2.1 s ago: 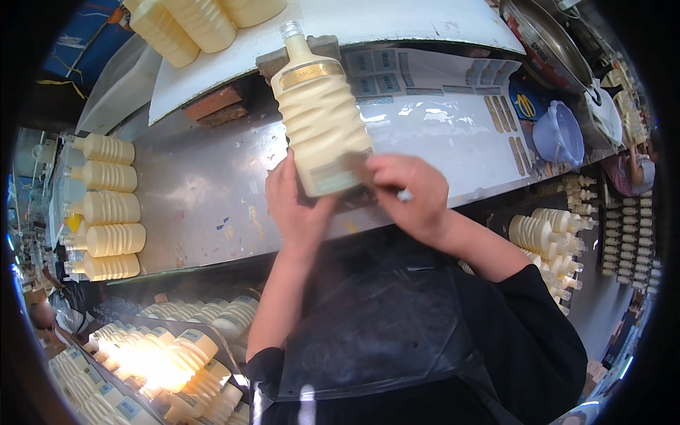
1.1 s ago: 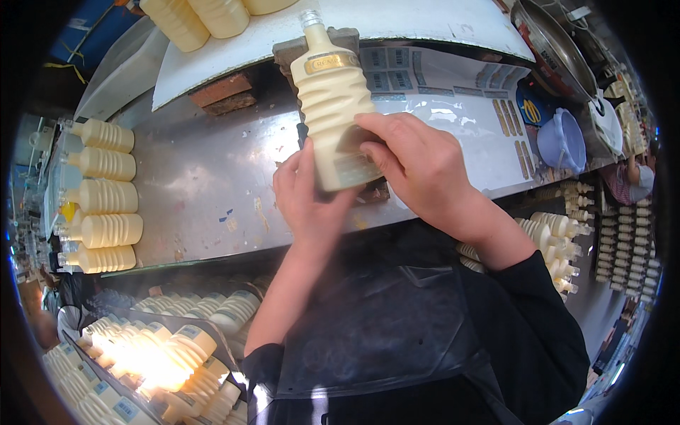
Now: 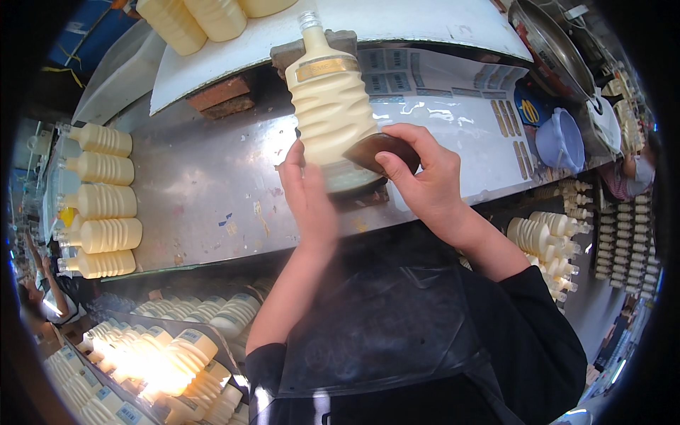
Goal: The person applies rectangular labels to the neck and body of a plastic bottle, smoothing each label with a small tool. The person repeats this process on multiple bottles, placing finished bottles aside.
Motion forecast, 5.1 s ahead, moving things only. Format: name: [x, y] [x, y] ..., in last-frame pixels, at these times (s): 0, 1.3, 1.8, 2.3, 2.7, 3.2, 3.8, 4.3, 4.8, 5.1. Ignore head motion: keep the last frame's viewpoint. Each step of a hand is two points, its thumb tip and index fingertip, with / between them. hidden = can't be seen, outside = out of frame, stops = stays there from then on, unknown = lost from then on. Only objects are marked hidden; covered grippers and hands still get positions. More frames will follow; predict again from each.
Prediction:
brown flat scraper: [378, 153] hidden [388, 147] [367, 187] [372, 186] [395, 170] [402, 174] [382, 140] [387, 177] [369, 166]
left hand: [316, 163]/[299, 143] [288, 165]/[304, 150] [311, 169]/[297, 148] [317, 160]/[290, 137] [353, 184]/[303, 141] [343, 183]/[297, 141] [348, 186]/[301, 144] [344, 159]/[292, 136] [325, 163]/[296, 134] [315, 162]/[301, 135]
right hand: [381, 156]/[386, 130] [343, 227]/[324, 219] [390, 148]/[396, 132] [369, 179]/[372, 159] [382, 172]/[383, 152] [400, 154]/[400, 144] [408, 159]/[406, 150] [392, 129]/[388, 110] [401, 188]/[403, 185] [396, 185]/[389, 176]

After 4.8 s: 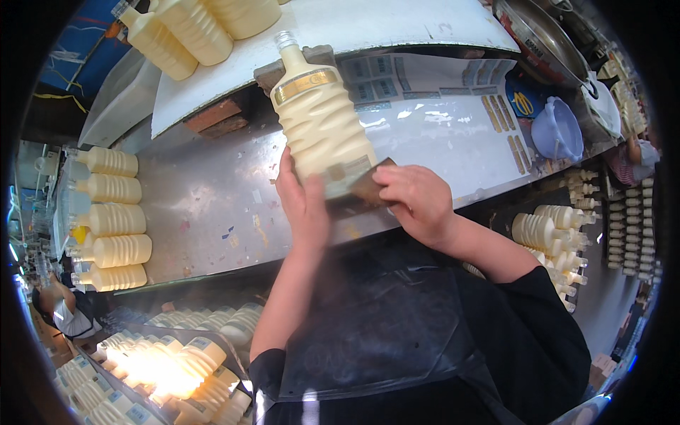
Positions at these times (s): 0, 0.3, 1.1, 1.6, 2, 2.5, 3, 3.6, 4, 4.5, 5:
cream ribbed bottle with gold label: [321, 124] [322, 123] [328, 119] [327, 123] [321, 125] [319, 131] [319, 136] [298, 169] [224, 323] outside outside
brown flat scraper: [373, 184] [353, 175] [352, 175] [352, 175] [394, 170] [316, 104] [354, 99] [325, 105] [254, 110] [187, 173] [184, 154]
left hand: [314, 174]/[287, 148] [306, 174]/[292, 149] [284, 171]/[300, 148] [276, 174]/[298, 151] [313, 151]/[276, 129] [270, 89]/[270, 83] [264, 95]/[284, 88] [270, 166]/[248, 145] [318, 333]/[292, 348] unknown
right hand: [389, 193]/[388, 190] [382, 191]/[372, 184] [325, 232]/[317, 223] [358, 178]/[361, 156] [394, 159]/[403, 145] [322, 99]/[323, 76] [360, 85]/[359, 75] [329, 88]/[321, 74] [248, 83]/[237, 74] [166, 159]/[160, 157] [160, 149]/[161, 147]

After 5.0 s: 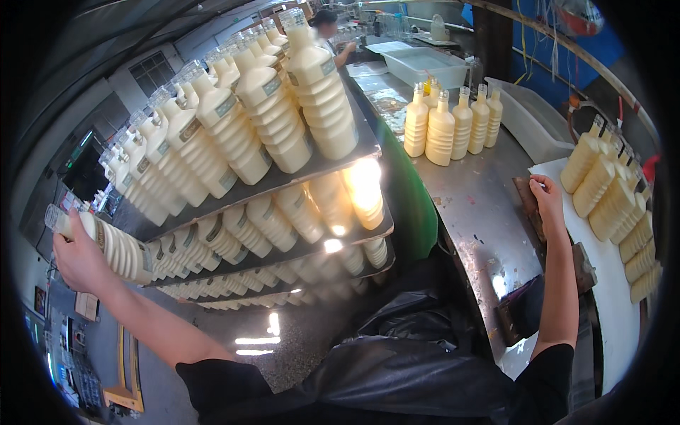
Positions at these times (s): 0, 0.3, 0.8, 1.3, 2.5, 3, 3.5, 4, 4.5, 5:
cream ribbed bottle with gold label: [112, 250] [112, 237] [119, 215] [125, 212] hidden hidden hidden hidden hidden hidden
brown flat scraper: [528, 199] [536, 210] [536, 213] [538, 212] [547, 299] [549, 307] [540, 270] [525, 238] [522, 232] [528, 256]
plain cream ribbed bottle: [440, 134] [440, 134] [440, 134] [440, 134] [440, 134] [441, 125] [445, 141] [504, 216] [506, 216] [513, 227]
left hand: [71, 208]/[63, 225] [79, 198]/[73, 221] [91, 190]/[88, 198] [102, 178]/[99, 189] [509, 170]/[517, 149] [463, 121]/[436, 92] [467, 130]/[459, 122] [529, 166]/[524, 151] [428, 98]/[405, 91] [430, 109]/[422, 106]
right hand: [532, 181]/[529, 179] [538, 189]/[536, 187] [537, 191]/[536, 189] [539, 194]/[539, 194] [553, 302]/[551, 286] [556, 309]/[553, 294] [535, 243]/[531, 254] [515, 208]/[524, 198] [514, 196]/[522, 194] [527, 221]/[533, 214]

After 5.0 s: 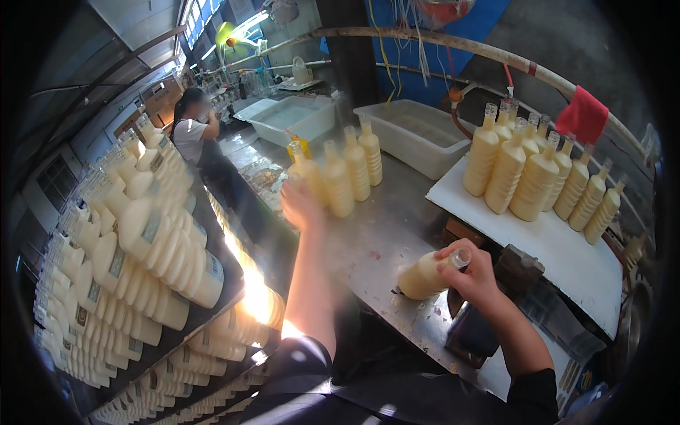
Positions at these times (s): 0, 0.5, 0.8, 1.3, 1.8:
brown flat scraper: [455, 301] [529, 321] [548, 334] [555, 298] [502, 355]
plain cream ribbed bottle: [428, 274] [495, 295] [510, 311] [510, 308] [496, 299]
plain cream ribbed bottle: [301, 206] [405, 238] [416, 226] [415, 237] [415, 237]
left hand: [300, 182]/[291, 182] [412, 203]/[400, 190] [436, 228]/[411, 196] [496, 305]/[495, 297] [495, 291]/[491, 271]
right hand: [440, 268]/[445, 256] [528, 270]/[527, 264] [557, 281]/[550, 271] [566, 252]/[551, 254] [505, 318]/[512, 302]

